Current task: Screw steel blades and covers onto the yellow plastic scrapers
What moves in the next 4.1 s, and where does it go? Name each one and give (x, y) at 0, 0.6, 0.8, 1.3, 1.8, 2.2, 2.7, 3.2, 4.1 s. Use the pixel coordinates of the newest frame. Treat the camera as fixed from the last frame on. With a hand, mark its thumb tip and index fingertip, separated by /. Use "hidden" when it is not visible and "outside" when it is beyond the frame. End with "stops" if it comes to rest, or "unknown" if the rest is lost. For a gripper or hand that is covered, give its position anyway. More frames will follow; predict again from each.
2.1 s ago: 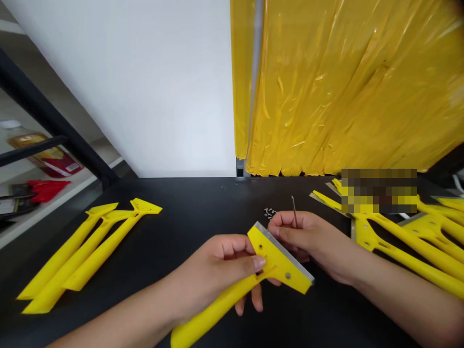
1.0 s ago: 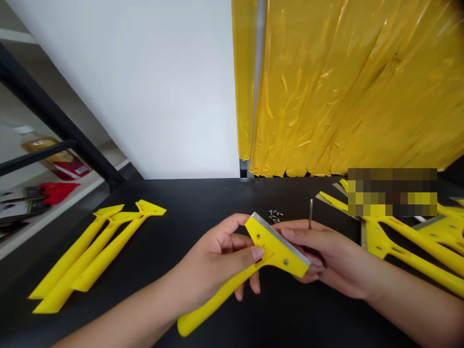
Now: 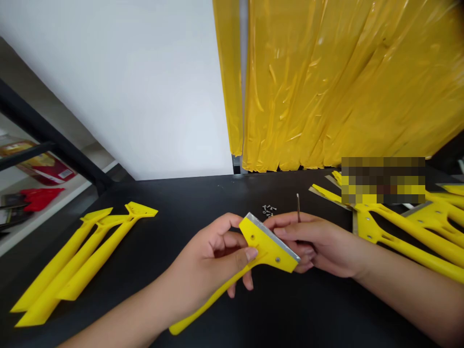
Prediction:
yellow scraper with blade and cover: (238, 275) (218, 251) (215, 246) (215, 247) (216, 248) (216, 248) (217, 252) (234, 281) (234, 286)
small red and blue screwdriver: (299, 215) (294, 196) (302, 184) (305, 189) (304, 189) (303, 190) (309, 186) (299, 221) (299, 224)
small steel screw: hidden hidden hidden hidden hidden hidden (279, 205) (251, 239) (251, 239)
left hand: (261, 247)/(255, 239) (236, 212)/(237, 220) (229, 205)/(230, 214) (229, 206)/(229, 211) (230, 207)/(229, 213) (231, 207)/(230, 213) (231, 212)/(232, 216) (253, 239)/(260, 243) (256, 243)/(262, 247)
right hand: (274, 231)/(261, 236) (294, 201)/(289, 184) (296, 188)/(297, 184) (293, 186)/(300, 197) (291, 187)/(298, 198) (291, 188)/(298, 198) (300, 179)/(309, 190) (299, 213)/(301, 219) (297, 223)/(300, 224)

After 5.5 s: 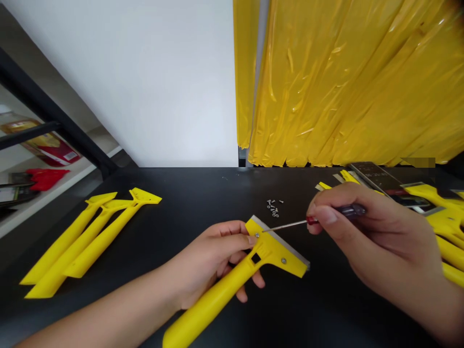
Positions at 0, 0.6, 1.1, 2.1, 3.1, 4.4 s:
yellow scraper with blade and cover: (234, 279) (235, 269) (226, 263) (219, 250) (219, 252) (218, 258)
small red and blue screwdriver: (313, 219) (296, 225) (290, 228) (279, 223) (282, 223) (276, 213)
small steel screw: (257, 235) (252, 226) (246, 217) (236, 205) (236, 205) (234, 202)
left hand: (261, 240)/(266, 243) (259, 230)/(253, 237) (251, 221)/(242, 229) (242, 208)/(233, 216) (243, 208)/(233, 214) (237, 211)/(236, 214)
right hand: (311, 211)/(314, 219) (303, 228)/(295, 230) (299, 234)/(297, 237) (289, 231)/(283, 234) (288, 230)/(285, 229) (284, 224)/(280, 220)

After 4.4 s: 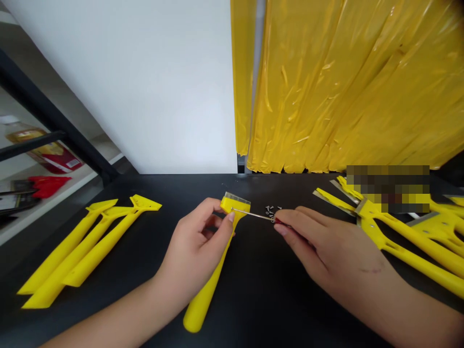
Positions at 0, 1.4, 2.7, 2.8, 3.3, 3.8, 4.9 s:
yellow scraper with blade and cover: (218, 265) (275, 252) (386, 265) stops
small red and blue screwdriver: (274, 219) (272, 257) (329, 203) (324, 204) (269, 241) (323, 199) (309, 202)
yellow plastic blade cover: hidden (336, 200) (324, 195) (324, 192) (257, 218) (244, 246) (264, 251)
steel scraper blade: hidden hidden hidden hidden (329, 200) (324, 196) (311, 205)
left hand: (236, 217)/(235, 220) (248, 233)/(240, 244) (264, 249)/(264, 232) (264, 249)/(265, 231) (246, 218)/(262, 218) (251, 225)/(250, 224) unknown
right hand: (282, 230)/(278, 227) (278, 256)/(284, 259) (335, 203)/(342, 207) (332, 201)/(340, 206) (277, 227)/(277, 232) (341, 204)/(328, 203) (311, 206)/(317, 202)

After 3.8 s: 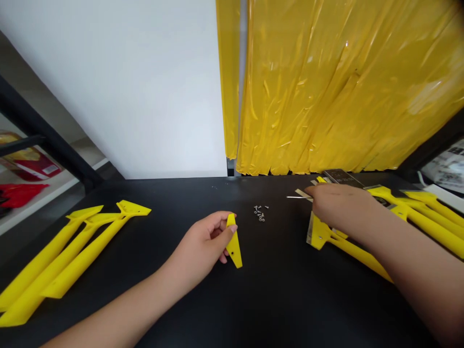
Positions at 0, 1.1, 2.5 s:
small red and blue screwdriver: (304, 198) (293, 202) (291, 203)
yellow plastic scraper handle: (97, 244) hidden (208, 256)
yellow plastic blade cover: (233, 242) (252, 242) (252, 242)
steel scraper blade: (304, 194) (295, 203) (287, 201)
right hand: (320, 201)/(310, 201) (296, 205)/(300, 201) (296, 205)/(295, 203)

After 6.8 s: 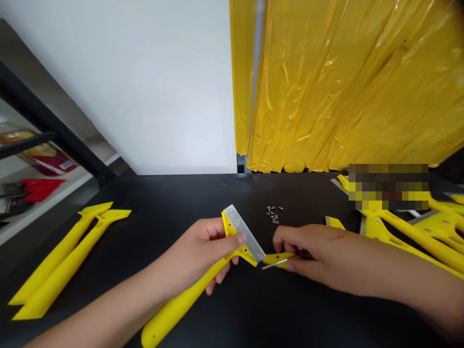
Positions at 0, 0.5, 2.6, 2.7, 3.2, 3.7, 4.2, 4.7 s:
small red and blue screwdriver: (291, 258) (290, 252) hidden hidden (284, 286) (295, 222) (286, 227) (280, 227)
yellow plastic scraper handle: (207, 278) (207, 287) (204, 281) (205, 280) (202, 276) (211, 301) (215, 307) (217, 305)
yellow plastic blade cover: (279, 259) (308, 278) (282, 286) (282, 286) (278, 283) (267, 242) (263, 244) (259, 244)
steel scraper blade: (245, 233) (249, 239) (245, 233) (244, 231) (242, 230) (257, 251) (257, 253) (262, 260)
left hand: (251, 235)/(244, 251) (254, 243)/(249, 256) (249, 237)/(238, 254) (247, 236)/(239, 252) (247, 232)/(239, 246) (259, 252)/(255, 264) (260, 254)/(256, 262) (263, 251)/(256, 261)
right hand: (291, 265)/(282, 259) (282, 257)/(292, 270) unknown

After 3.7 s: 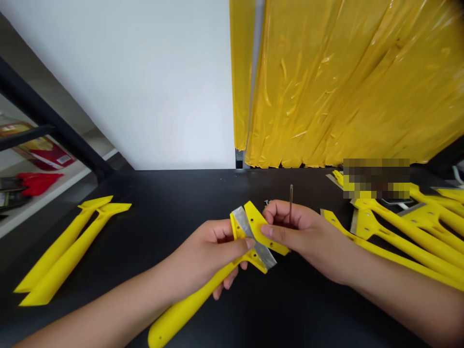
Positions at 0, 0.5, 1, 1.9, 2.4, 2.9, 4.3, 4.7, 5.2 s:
small red and blue screwdriver: (291, 211) (282, 217) (276, 217) (267, 217) (263, 225) (286, 233) (294, 196) (284, 212) (288, 214)
yellow plastic scraper handle: (212, 284) (215, 289) (218, 288) (216, 293) (215, 292) (205, 282) (215, 271) stops
yellow plastic blade cover: (264, 228) (260, 231) (257, 231) (256, 240) (254, 241) (245, 227) (228, 219) stops
steel scraper blade: (255, 240) (255, 241) (260, 247) (259, 239) (261, 236) (250, 217) (229, 207) (229, 206) (232, 209)
left hand: (256, 240)/(253, 252) (257, 241)/(254, 249) (261, 239)/(254, 249) (263, 247)/(253, 255) (260, 245)/(251, 255) (249, 236)/(249, 245) (237, 213)/(240, 246) (237, 212)/(240, 243) (237, 216)/(241, 249)
right hand: (259, 230)/(270, 231) (256, 236)/(268, 233) (252, 239)/(269, 235) (253, 235)/(263, 238) (253, 239)/(261, 240) (262, 237)/(269, 254) (297, 196)/(281, 195) (283, 212)/(278, 216) (269, 222)/(275, 225)

